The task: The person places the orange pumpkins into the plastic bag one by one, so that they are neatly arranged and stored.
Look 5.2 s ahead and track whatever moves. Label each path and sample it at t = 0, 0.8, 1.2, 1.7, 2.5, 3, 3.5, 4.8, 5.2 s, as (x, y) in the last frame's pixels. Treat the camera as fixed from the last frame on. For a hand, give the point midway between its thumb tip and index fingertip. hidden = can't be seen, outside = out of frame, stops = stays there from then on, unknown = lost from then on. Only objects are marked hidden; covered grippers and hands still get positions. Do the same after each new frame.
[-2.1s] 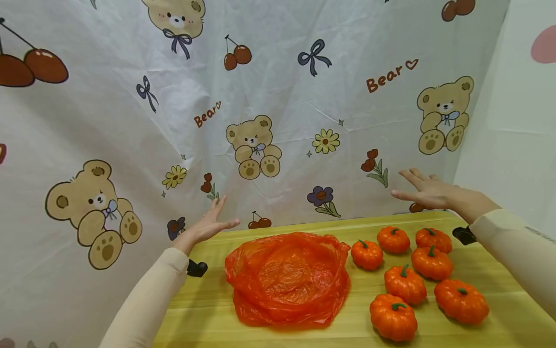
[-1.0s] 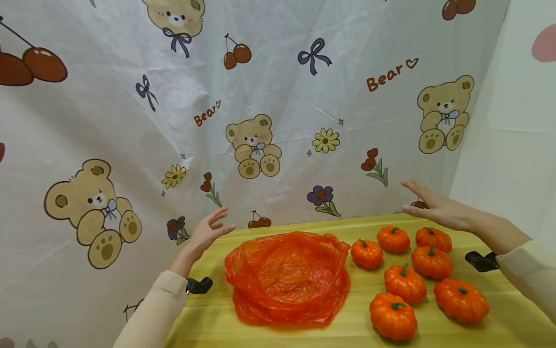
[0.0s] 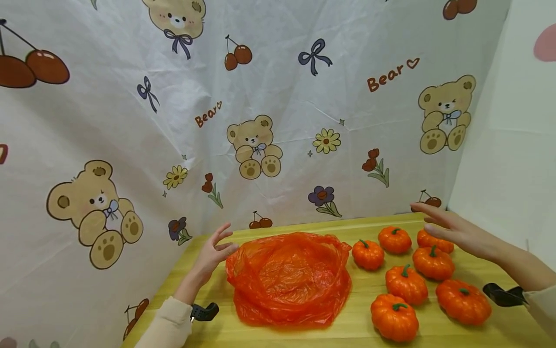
small orange pumpkin: (463, 303) (463, 303) (463, 303) (463, 303) (463, 303) (463, 303) (462, 302) (462, 302) (462, 291)
left hand: (236, 235) (236, 247) (238, 251) (241, 256) (242, 260) stops
right hand: (424, 216) (433, 229) (437, 233) (442, 238) (449, 259) (453, 279) (456, 288) (458, 291) (458, 281)

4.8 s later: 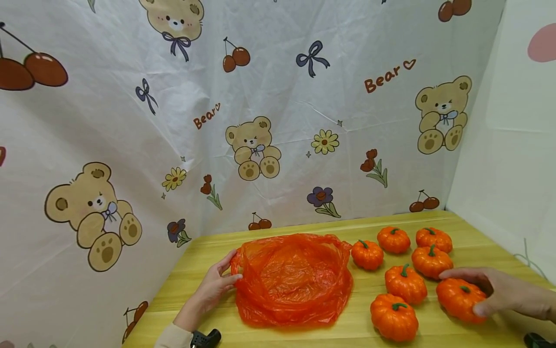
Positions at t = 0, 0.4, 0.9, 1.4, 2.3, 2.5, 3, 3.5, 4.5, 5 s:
small orange pumpkin: (462, 301) (462, 290) (455, 272) (444, 260) (414, 246) (403, 242) (383, 237) (362, 235) (331, 233) (316, 234)
right hand: (458, 290) (458, 279) (452, 261) (441, 249) (410, 237) (402, 235) (380, 230) (358, 230) (326, 230) (312, 231)

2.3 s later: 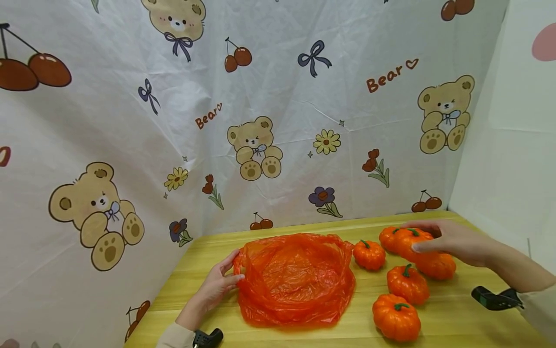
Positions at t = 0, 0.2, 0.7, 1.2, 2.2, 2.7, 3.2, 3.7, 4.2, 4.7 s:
small orange pumpkin: (416, 246) (405, 242) (385, 236) (365, 235) (334, 233) (318, 234) (296, 234) (285, 240) (276, 244) (265, 249)
right hand: (413, 237) (404, 235) (382, 230) (360, 230) (328, 230) (314, 231) (292, 234) (281, 239) (272, 243) (264, 248)

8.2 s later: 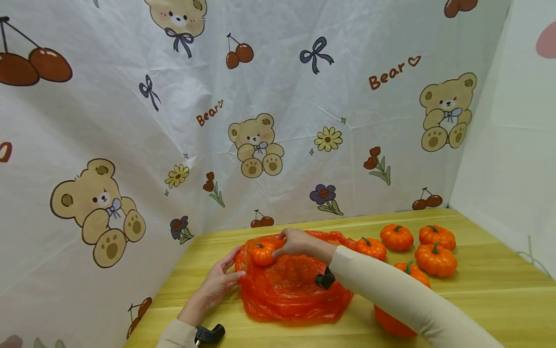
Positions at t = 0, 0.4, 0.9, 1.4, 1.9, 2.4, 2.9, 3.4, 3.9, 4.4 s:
right hand: (278, 249) (282, 250) (288, 253) (298, 252) (315, 253) (332, 259) (353, 262) (367, 268) (377, 277) (383, 284)

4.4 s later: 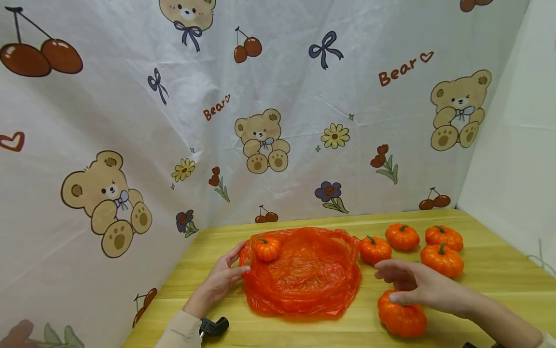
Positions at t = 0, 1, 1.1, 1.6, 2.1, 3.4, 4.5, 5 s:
small orange pumpkin: (402, 314) (402, 314) (402, 314) (401, 316) (399, 313) (375, 250) (337, 230) (320, 230)
right hand: (387, 282) (391, 305) (392, 309) (396, 318) (396, 313) (367, 251) (329, 231) (312, 232)

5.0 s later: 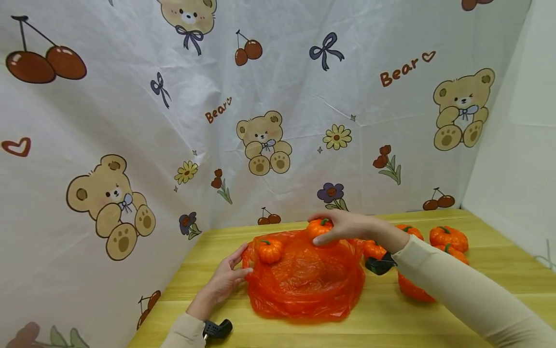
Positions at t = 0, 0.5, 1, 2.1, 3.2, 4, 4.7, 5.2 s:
small orange pumpkin: (322, 232) (312, 233) (304, 238) (295, 242) (295, 244) stops
right hand: (314, 234) (306, 235) (298, 239) (292, 244) (296, 244) (300, 246) (305, 248) (306, 248)

